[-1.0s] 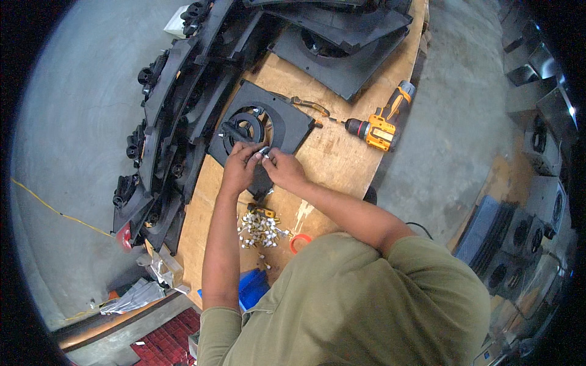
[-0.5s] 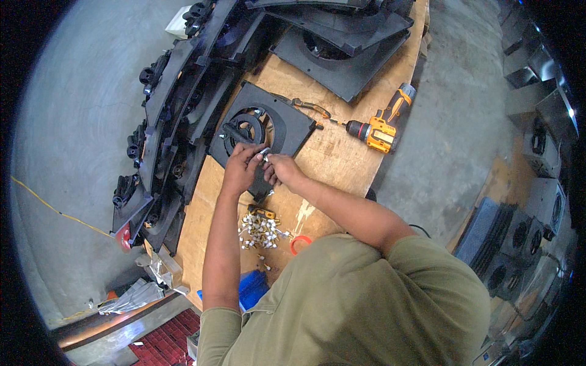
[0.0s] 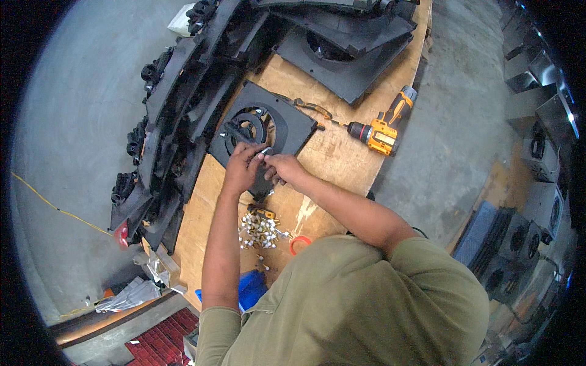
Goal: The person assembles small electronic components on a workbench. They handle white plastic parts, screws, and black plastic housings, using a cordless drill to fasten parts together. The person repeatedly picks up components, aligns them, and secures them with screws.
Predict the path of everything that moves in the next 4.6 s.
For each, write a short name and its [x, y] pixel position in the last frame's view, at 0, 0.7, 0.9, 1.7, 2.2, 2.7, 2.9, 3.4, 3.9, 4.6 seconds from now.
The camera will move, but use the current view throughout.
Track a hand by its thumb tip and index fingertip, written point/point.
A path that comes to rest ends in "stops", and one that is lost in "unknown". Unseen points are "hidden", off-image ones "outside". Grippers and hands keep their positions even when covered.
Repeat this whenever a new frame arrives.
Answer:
square black plastic fan housing: [261, 133] [253, 143] [257, 139] [418, 189] [463, 223] [428, 153] [391, 111] [357, 89] hidden hidden
left hand: [260, 156]/[263, 145] [235, 243]/[231, 229] [231, 259]/[226, 251] [240, 257]/[234, 246] [374, 146]/[369, 119] [390, 123]/[374, 96] [385, 127]/[363, 97] [389, 137]/[362, 111] [398, 128]/[380, 99] [368, 148]/[358, 126]
right hand: [266, 157]/[266, 169] [248, 139]/[253, 124] [247, 139]/[253, 124] [469, 199]/[475, 153] [473, 227]/[477, 212] [426, 155]/[424, 145] [393, 118]/[389, 110] [346, 84]/[345, 84] [367, 128]/[365, 120] [456, 179]/[455, 177]

